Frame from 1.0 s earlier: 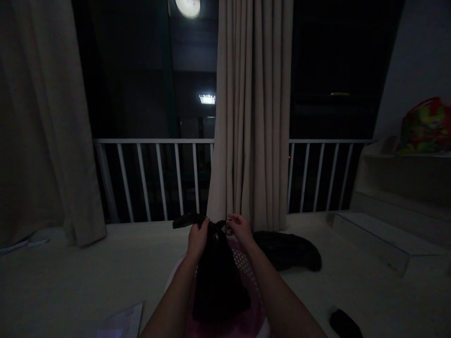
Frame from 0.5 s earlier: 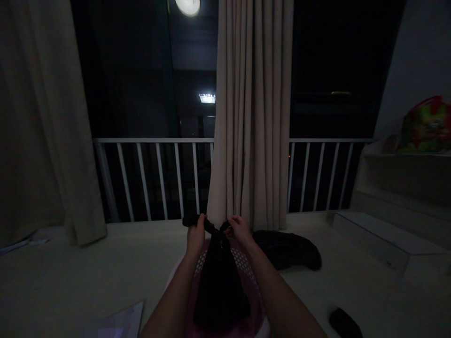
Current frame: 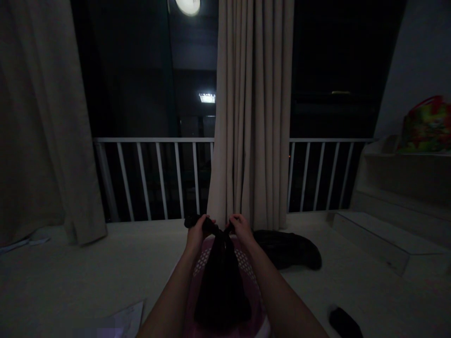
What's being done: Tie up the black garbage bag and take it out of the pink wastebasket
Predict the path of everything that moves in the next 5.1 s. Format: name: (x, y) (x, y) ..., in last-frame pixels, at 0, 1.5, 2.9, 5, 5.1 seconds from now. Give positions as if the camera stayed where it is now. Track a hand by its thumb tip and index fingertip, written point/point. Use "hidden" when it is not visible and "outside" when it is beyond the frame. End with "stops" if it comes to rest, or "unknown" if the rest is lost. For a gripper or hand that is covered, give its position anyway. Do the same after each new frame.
left hand: (206, 215)/(209, 217) (227, 234)/(224, 236) (210, 215)/(213, 222) (212, 216)/(212, 225) (215, 220)/(213, 230)
right hand: (228, 214)/(230, 218) (244, 209)/(246, 212) (224, 219)/(223, 224) unknown

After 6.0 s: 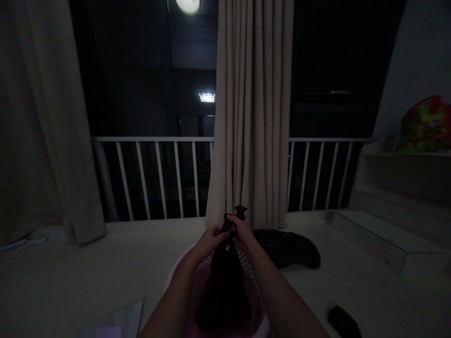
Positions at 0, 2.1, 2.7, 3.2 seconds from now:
left hand: (231, 233)/(228, 235) (198, 221)/(197, 215) (196, 215)/(194, 224) (206, 217)/(195, 228)
right hand: (228, 215)/(231, 216) (240, 213)/(239, 212) (235, 212)/(241, 222) (235, 211)/(242, 223)

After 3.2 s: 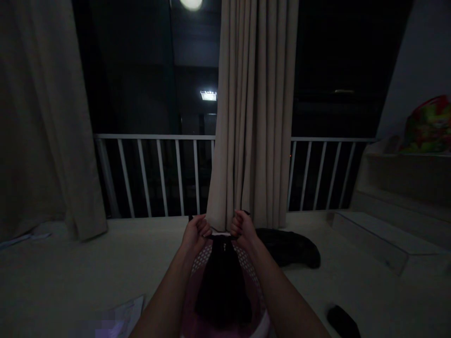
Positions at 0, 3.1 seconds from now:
left hand: (206, 215)/(195, 227) (213, 212)/(205, 229)

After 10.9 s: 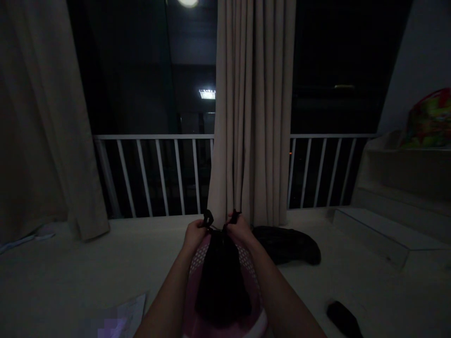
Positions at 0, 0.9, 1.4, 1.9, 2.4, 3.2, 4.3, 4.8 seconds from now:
black garbage bag: (222, 282) (223, 282) (222, 282) (223, 280) (223, 277) (223, 261) (223, 272) (224, 274)
left hand: (208, 228)/(210, 224) (213, 233)/(215, 226) (217, 224)/(214, 231) (218, 234)/(219, 233) (218, 222)/(214, 226) (206, 211)/(208, 211) (213, 214)/(212, 219) (217, 218)/(214, 222)
right hand: (226, 226)/(228, 215) (230, 224)/(226, 218) (228, 221)/(227, 221) (225, 226)/(222, 226) (224, 218)/(223, 223) (232, 208)/(228, 212) (229, 214)/(226, 219) (227, 213)/(224, 220)

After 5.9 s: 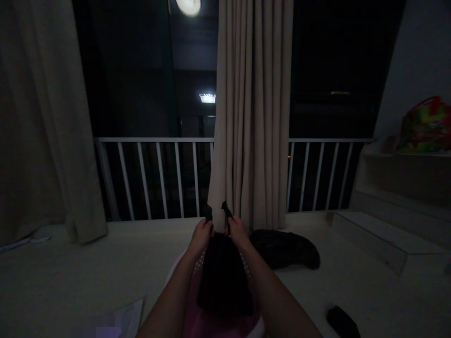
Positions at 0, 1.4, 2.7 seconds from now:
left hand: (214, 221)/(211, 226) (209, 220)/(208, 225) (205, 219)/(205, 224)

